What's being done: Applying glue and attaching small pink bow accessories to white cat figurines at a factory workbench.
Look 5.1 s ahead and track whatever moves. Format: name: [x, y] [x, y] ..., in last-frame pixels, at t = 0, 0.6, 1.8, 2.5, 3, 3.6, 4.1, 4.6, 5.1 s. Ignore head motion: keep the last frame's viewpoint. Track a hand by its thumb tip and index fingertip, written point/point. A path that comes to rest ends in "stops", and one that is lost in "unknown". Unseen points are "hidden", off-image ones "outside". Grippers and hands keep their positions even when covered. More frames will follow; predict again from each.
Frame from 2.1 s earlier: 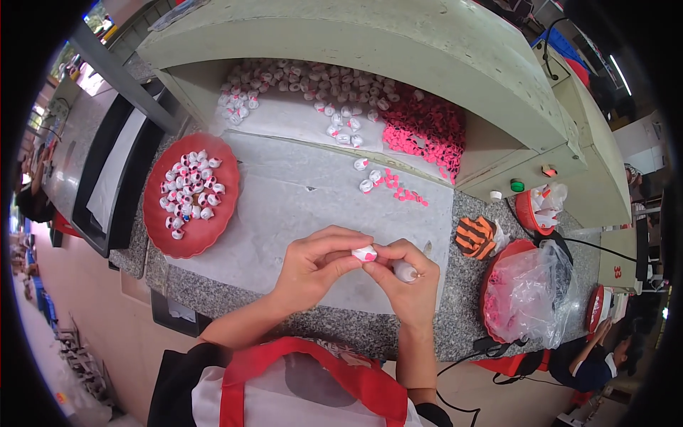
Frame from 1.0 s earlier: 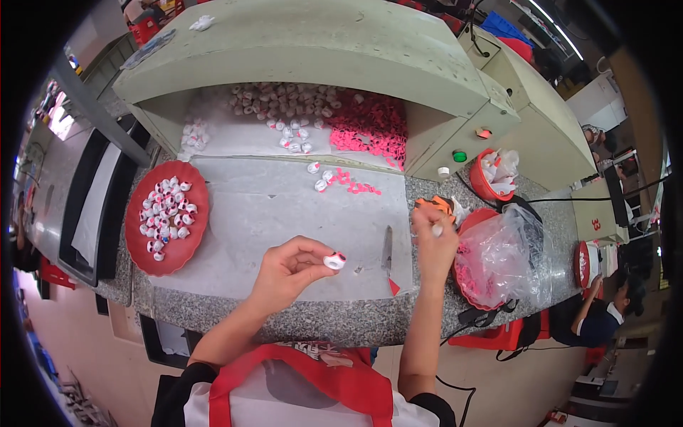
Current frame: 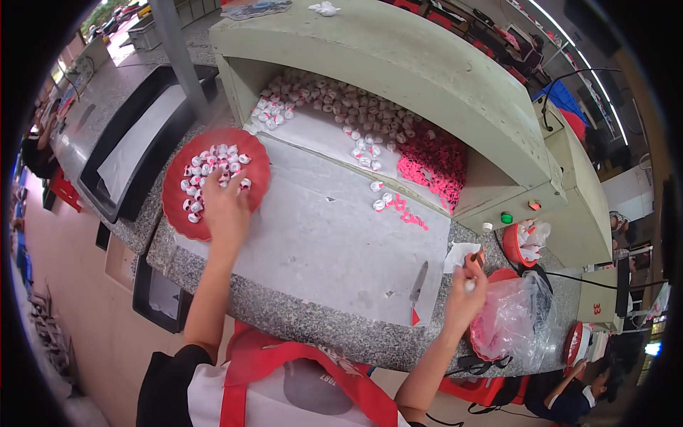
glue bottle with needle tip: [470, 285] [432, 278] [432, 314] [407, 320] [404, 325] [410, 323] [411, 323] [410, 309] [430, 228]
white cat figurine: [379, 205] [368, 236] [371, 249] [368, 256] [367, 255] [369, 252] [367, 251] [364, 248] [353, 241]
left hand: [244, 190]/[246, 173] [356, 243]/[367, 220] [363, 261]/[372, 238] [366, 269]/[365, 244] [364, 267]/[364, 245] [363, 268]/[364, 239] [361, 266]/[364, 237] [359, 263]/[361, 235] [350, 255]/[351, 233]
right hand: [459, 270]/[470, 265] [425, 280]/[429, 263] [425, 316]/[440, 292] [392, 318]/[408, 298] [390, 321]/[403, 303] [398, 317]/[412, 299] [399, 315]/[414, 298] [401, 304]/[410, 287] [423, 232]/[429, 229]

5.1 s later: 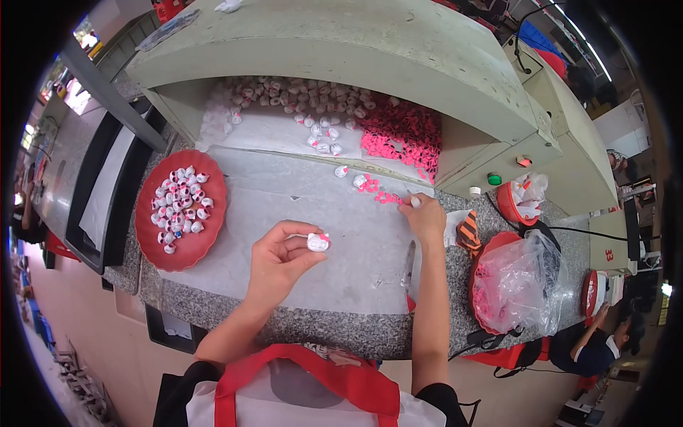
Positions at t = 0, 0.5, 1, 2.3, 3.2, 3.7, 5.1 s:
glue bottle with needle tip: [415, 202] [418, 250] [382, 281] [381, 270] [370, 275] [376, 278] [321, 250]
white cat figurine: [318, 242] [320, 249] [330, 251] [336, 256] [328, 256] [331, 257] [268, 250]
small pink bow accessory: hidden [385, 244] [338, 262] [344, 258] [340, 255] [342, 257] hidden
left hand: [321, 256]/[317, 231] [329, 258]/[325, 232] [334, 259]/[336, 235] [333, 267]/[342, 243] [328, 259]/[336, 240] [331, 258]/[340, 237] [285, 255]/[281, 243]
right hand: [407, 207]/[414, 203] [391, 249]/[391, 244] [346, 267]/[353, 263] [342, 267]/[352, 250] [338, 263]/[348, 254] [345, 266]/[351, 255] [296, 243]/[297, 237]

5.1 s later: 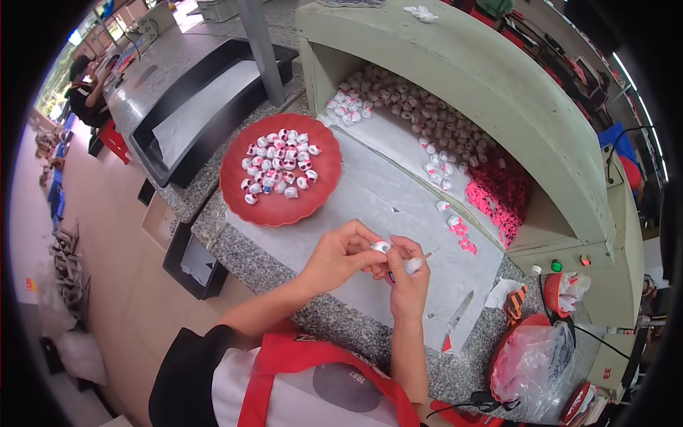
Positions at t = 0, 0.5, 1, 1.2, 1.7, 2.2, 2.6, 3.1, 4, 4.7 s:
glue bottle with needle tip: [411, 266] [398, 257] [388, 256] [422, 277] [475, 328] [453, 357] [456, 352] stops
white cat figurine: [381, 248] [368, 243] [339, 226] [322, 189] stops
white cat figurine: [443, 206] [443, 206] [443, 206] [443, 206] [438, 281] [439, 283] [443, 284] [442, 283] [438, 280] [436, 278]
left hand: [380, 257]/[379, 245] [364, 250]/[358, 233] [333, 232]/[334, 216] [387, 196]/[392, 179] [429, 272]/[441, 266] [423, 291]/[439, 266] [424, 291]/[443, 266] [421, 289]/[442, 267] [421, 287]/[437, 265] [419, 286]/[433, 260]
right hand: [392, 251]/[392, 245] [374, 246]/[371, 238] [366, 249]/[372, 239] [402, 275]/[420, 258] [466, 326]/[481, 309] [444, 353]/[463, 339] [447, 347]/[465, 335] stops

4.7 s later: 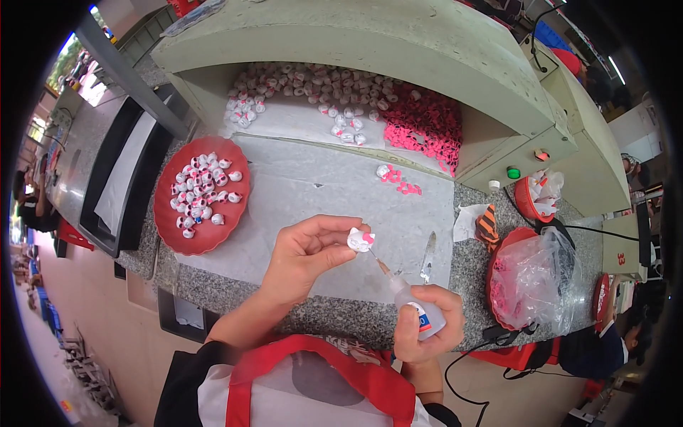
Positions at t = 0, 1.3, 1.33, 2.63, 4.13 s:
glue bottle with needle tip: [419, 311] [442, 242] [440, 246] [406, 260] [314, 238]
white cat figurine: [361, 240] [363, 238] [362, 238] [371, 243] [268, 236]
small pink bow accessory: hidden [406, 231] [402, 233] [376, 246] hidden
left hand: [352, 254]/[357, 222] [357, 251]/[361, 226] [356, 251]/[361, 226] [363, 250]/[371, 232] [271, 245]/[268, 228]
right hand: [404, 306]/[421, 288] [408, 235]/[413, 229] [406, 239]/[412, 233] [376, 256]/[381, 239] [288, 243]/[297, 235]

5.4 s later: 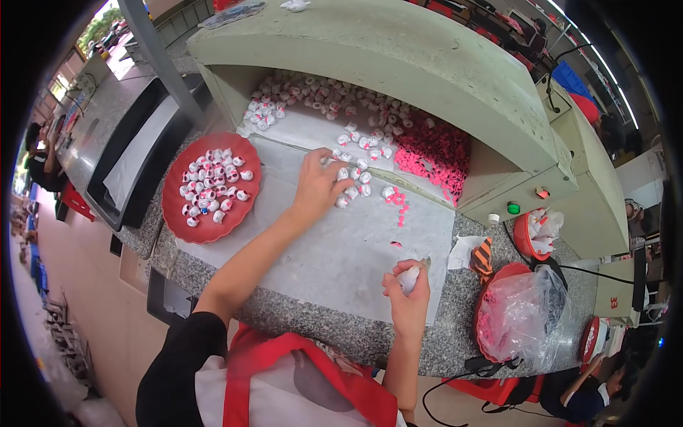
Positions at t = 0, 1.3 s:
glue bottle with needle tip: [408, 280] [402, 312]
bunch of white cat figurines: [349, 179] [332, 174]
left hand: [348, 181]/[348, 167] [360, 262]/[355, 237]
right hand: [387, 277]/[398, 270] [386, 305]/[406, 288]

